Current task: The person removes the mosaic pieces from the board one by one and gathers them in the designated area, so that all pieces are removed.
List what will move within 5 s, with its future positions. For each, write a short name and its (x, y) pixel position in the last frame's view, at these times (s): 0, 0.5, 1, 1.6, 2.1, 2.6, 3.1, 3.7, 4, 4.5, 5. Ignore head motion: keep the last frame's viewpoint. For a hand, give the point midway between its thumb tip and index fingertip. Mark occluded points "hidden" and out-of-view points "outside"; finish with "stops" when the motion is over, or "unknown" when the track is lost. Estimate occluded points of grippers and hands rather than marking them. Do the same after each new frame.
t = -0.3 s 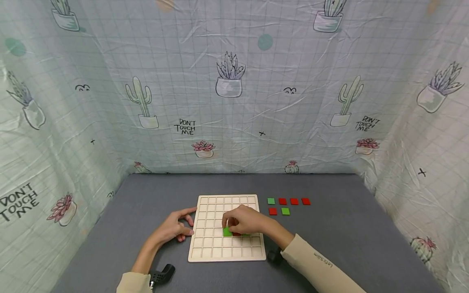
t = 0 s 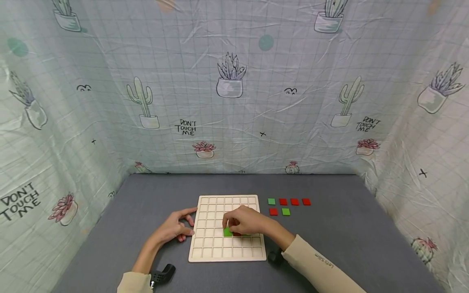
green square tile: (228, 232) (230, 228) (237, 220) (248, 216) (256, 213) (272, 209) (289, 207) (297, 210) stops
right hand: (225, 231) (228, 225) (235, 219) (246, 214) (255, 211) (270, 206) (287, 205) (295, 208) (296, 209) (296, 213) (296, 214)

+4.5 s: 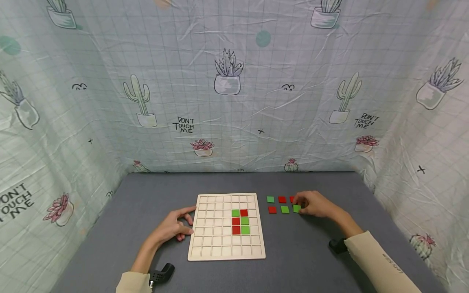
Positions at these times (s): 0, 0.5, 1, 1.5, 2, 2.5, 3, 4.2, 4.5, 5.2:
green square tile: (236, 213) (236, 213) (236, 213) (236, 213) (236, 213) (236, 213) (236, 214) (236, 213) (235, 213) (253, 208)
right hand: (296, 210) (295, 212) (295, 211) (286, 206) (258, 205) (238, 208) (233, 215) (234, 211) (234, 210) (251, 204)

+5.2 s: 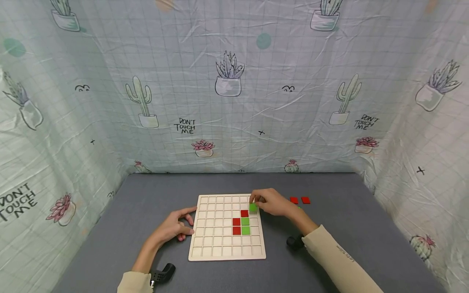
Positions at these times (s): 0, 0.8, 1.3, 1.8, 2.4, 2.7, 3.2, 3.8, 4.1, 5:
green square tile: (253, 208) (281, 204) (298, 204) (309, 208) stops
right hand: (251, 205) (281, 202) (297, 201) (308, 204) (308, 210) (308, 211) (308, 212) (307, 212) (304, 210) (268, 205)

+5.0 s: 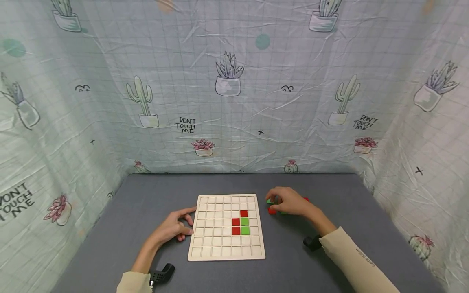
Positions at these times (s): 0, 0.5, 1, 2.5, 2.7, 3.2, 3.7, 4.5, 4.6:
red square tile: (244, 213) (244, 213) (244, 213) (244, 213) (244, 213) (244, 214) (247, 212) (267, 218) (269, 219)
right hand: (267, 206) (250, 206) (243, 211) (242, 213) (242, 213) (242, 211) (245, 209) (265, 215) (268, 217)

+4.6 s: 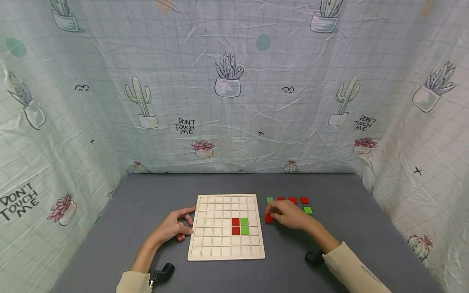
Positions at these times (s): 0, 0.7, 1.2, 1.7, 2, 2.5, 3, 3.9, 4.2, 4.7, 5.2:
right hand: (268, 216) (274, 225) (272, 226) (274, 225) (274, 225) (274, 224) (271, 217) (238, 217) (234, 219) stops

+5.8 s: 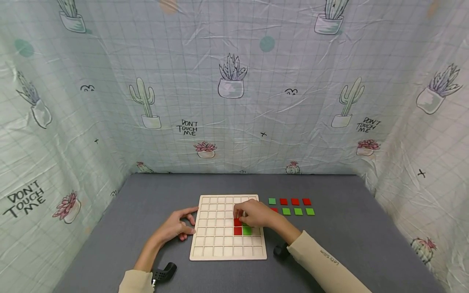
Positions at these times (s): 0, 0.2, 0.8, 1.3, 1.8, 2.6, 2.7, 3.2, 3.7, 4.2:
red square tile: (237, 222) (237, 222) (243, 219) (257, 217) (269, 218) (286, 222) (287, 223) stops
right hand: (236, 220) (236, 220) (241, 217) (255, 216) (268, 217) (286, 220) (287, 220) (289, 223) stops

